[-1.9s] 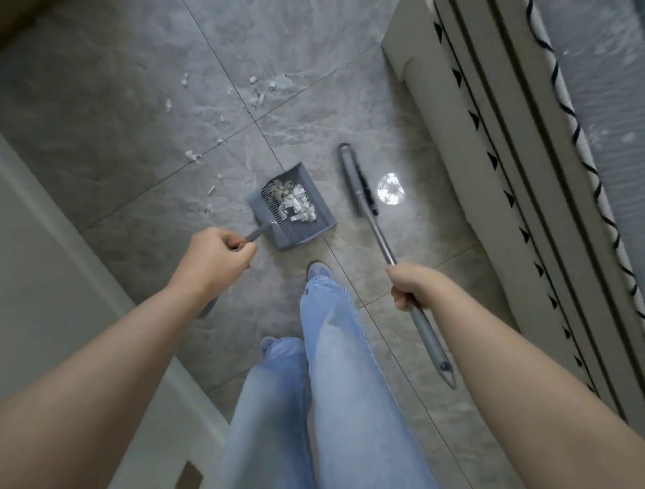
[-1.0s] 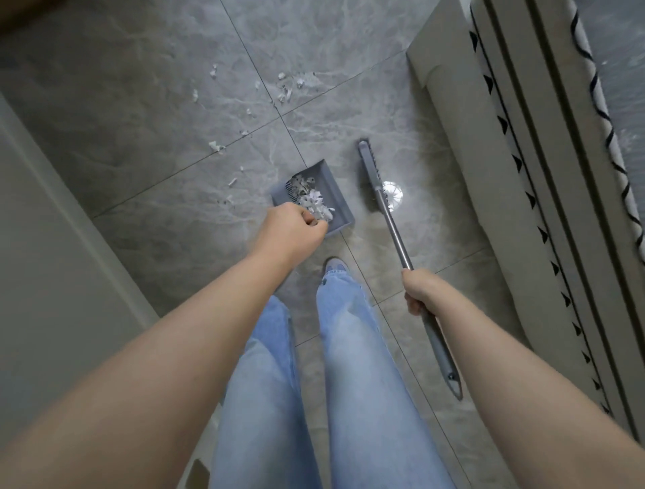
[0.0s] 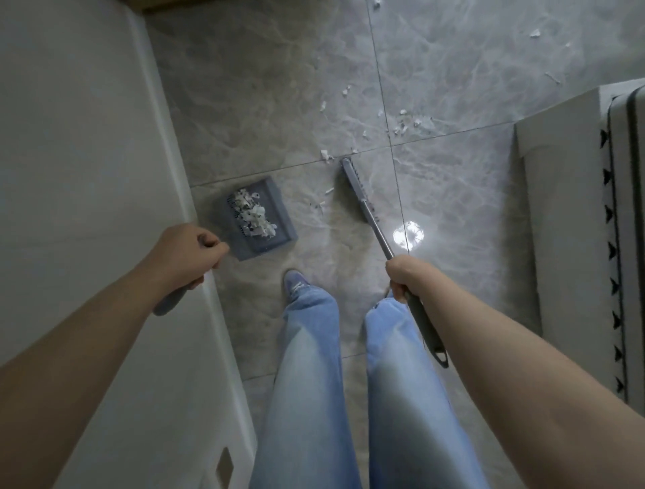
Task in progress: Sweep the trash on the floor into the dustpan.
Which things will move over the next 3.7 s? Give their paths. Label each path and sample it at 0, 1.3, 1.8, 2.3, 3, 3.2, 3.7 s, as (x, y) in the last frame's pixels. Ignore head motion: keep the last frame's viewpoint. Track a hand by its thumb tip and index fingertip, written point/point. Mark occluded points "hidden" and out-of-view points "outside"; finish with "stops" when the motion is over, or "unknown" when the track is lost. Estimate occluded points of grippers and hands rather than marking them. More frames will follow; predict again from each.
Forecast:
gray long-handled dustpan: (257, 219) (176, 221) (183, 189) (198, 172) (261, 93) (272, 81) (268, 65)
gray broom with metal handle: (381, 238) (269, 168) (258, 181) (268, 169) (352, 135) (359, 135) (340, 126)
left hand: (221, 247)/(206, 264) (145, 249)/(150, 267) (159, 227)/(162, 242) (158, 209)/(161, 226) (242, 107)/(231, 128) (246, 107)/(234, 128) (244, 105)/(225, 105)
right hand: (395, 269)/(394, 276) (291, 211)/(286, 223) (287, 207)/(298, 223) (302, 194)/(310, 211) (369, 172)/(367, 177) (380, 173)/(379, 184) (361, 167)/(363, 168)

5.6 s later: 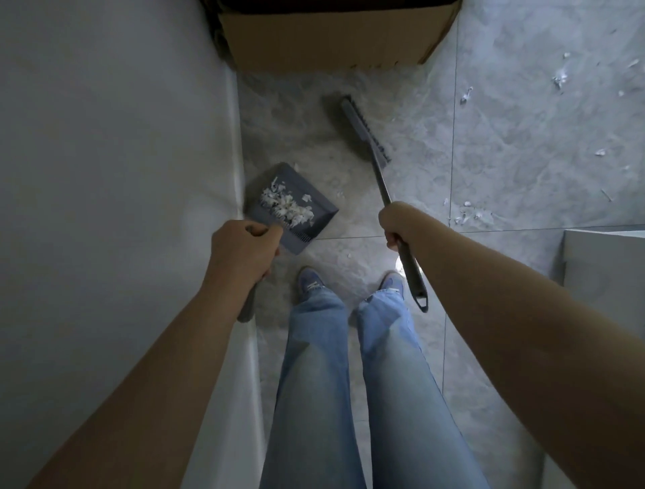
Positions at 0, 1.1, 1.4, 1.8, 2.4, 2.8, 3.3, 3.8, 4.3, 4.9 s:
gray long-handled dustpan: (289, 210) (283, 221) (284, 225) (293, 235) (317, 271) (364, 348) (371, 368) (371, 369) (364, 370) (485, 302)
gray broom with metal handle: (381, 184) (332, 228) (347, 213) (361, 244) (366, 269) (440, 366) (454, 396) (412, 391) (408, 383) (543, 333)
left hand: (272, 227)/(274, 251) (279, 254)/(279, 277) (285, 263)/(282, 286) (282, 261)/(279, 286) (288, 270)/(292, 291) (328, 356)/(320, 376) (337, 377)/(322, 388) (332, 389)/(317, 400) (335, 388)/(319, 403) (460, 313)/(444, 326)
right hand: (391, 228)/(389, 231) (363, 261)/(365, 271) (372, 268)/(371, 260) (376, 310)/(388, 286) (393, 309)/(391, 320) (441, 395)/(447, 416) (437, 422)/(431, 431) (393, 426)/(402, 442) (407, 416)/(409, 435) (530, 361)/(543, 373)

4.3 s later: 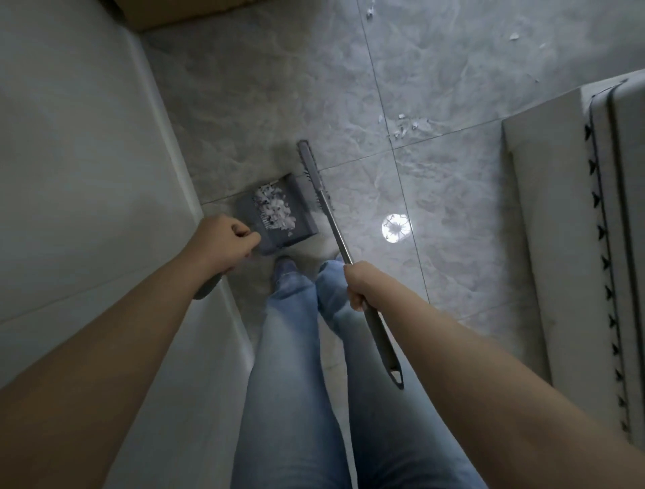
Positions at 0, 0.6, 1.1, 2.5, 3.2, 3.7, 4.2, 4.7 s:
gray long-handled dustpan: (275, 214) (371, 118) (459, 49) (552, 38) (577, 53) (564, 48) outside outside
gray broom with metal handle: (338, 236) (451, 156) (538, 88) (566, 137) (548, 165) (557, 155) (512, 97) outside
left hand: (251, 236)/(240, 254) (348, 132)/(336, 148) (441, 48)/(429, 67) (534, 56)/(528, 56) (547, 56)/(547, 47) (543, 57)/(541, 53) outside outside
right hand: (347, 271)/(347, 279) (450, 189)/(458, 190) (540, 121)/(535, 119) (553, 175)/(560, 171) (540, 198)/(530, 194) (545, 182)/(547, 183) (502, 122)/(507, 130) (465, 19)/(463, 15)

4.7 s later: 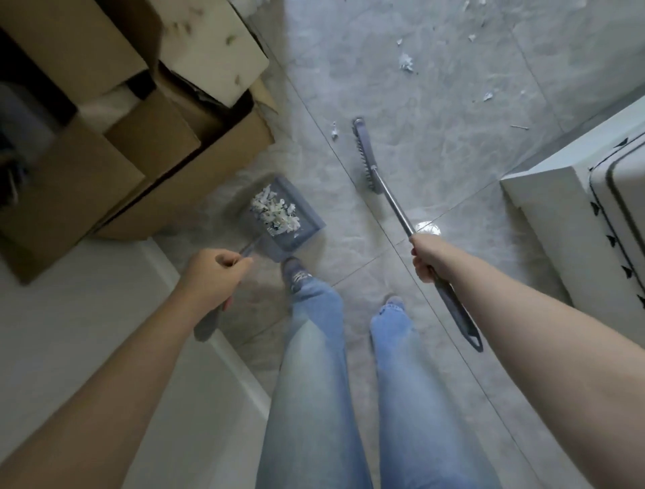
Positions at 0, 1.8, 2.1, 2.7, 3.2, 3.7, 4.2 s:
gray long-handled dustpan: (278, 216) (241, 210) (286, 176) (328, 125) (305, 118) (285, 116) (283, 111)
gray broom with metal handle: (399, 214) (334, 219) (379, 180) (412, 98) (395, 91) (369, 94) (362, 126)
left hand: (247, 257)/(233, 283) (194, 238)/(187, 252) (243, 207)/(234, 226) (287, 136)/(292, 151) (272, 127)/(275, 153) (272, 129)/(270, 157) (272, 130)/(260, 151)
right hand: (418, 248)/(414, 251) (357, 243)/(356, 250) (399, 203)/(404, 212) (435, 123)/(430, 131) (419, 116)/(416, 129) (395, 117)/(397, 126) (387, 147)/(393, 153)

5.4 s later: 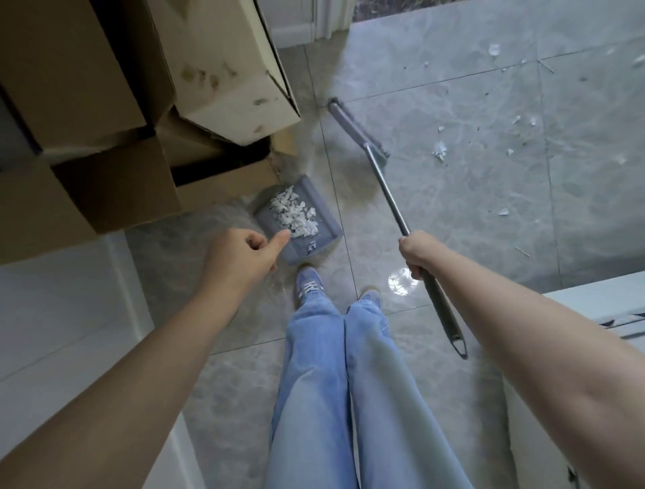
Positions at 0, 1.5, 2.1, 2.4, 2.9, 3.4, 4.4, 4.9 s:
gray long-handled dustpan: (297, 220) (508, 76) (574, 44) (569, 31) outside outside outside outside
gray broom with metal handle: (393, 206) (523, 155) (564, 137) (562, 134) (548, 12) outside outside outside
left hand: (286, 228)/(263, 264) (495, 53)/(475, 80) (533, 38)/(523, 62) (535, 33)/(513, 50) outside outside outside outside
right hand: (408, 245)/(406, 252) (530, 196)/(536, 205) (564, 179)/(581, 182) (558, 175)/(551, 177) (549, 57)/(552, 60) (503, 33)/(509, 26) outside outside

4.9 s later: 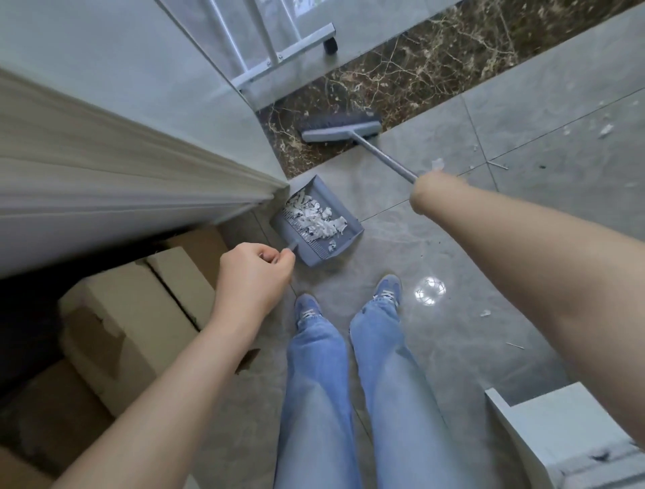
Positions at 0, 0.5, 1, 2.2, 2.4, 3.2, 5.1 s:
gray long-handled dustpan: (315, 222) (320, 236) (332, 265) (565, 403) (597, 416) (612, 410) (461, 130)
gray broom with metal handle: (385, 158) (411, 259) (406, 300) (556, 452) (530, 445) (552, 446) (507, 206)
left hand: (282, 251)/(275, 277) (288, 254)/(279, 276) (274, 268)/(269, 282) (545, 378)/(531, 391) (572, 400)/(557, 411) (580, 398)/(558, 404) (413, 103)/(396, 130)
right hand: (425, 200)/(427, 186) (442, 299)/(448, 321) (418, 348)/(413, 371) (511, 466)/(524, 479) (502, 468)/(503, 485) (527, 480)/(521, 484) (481, 242)/(488, 245)

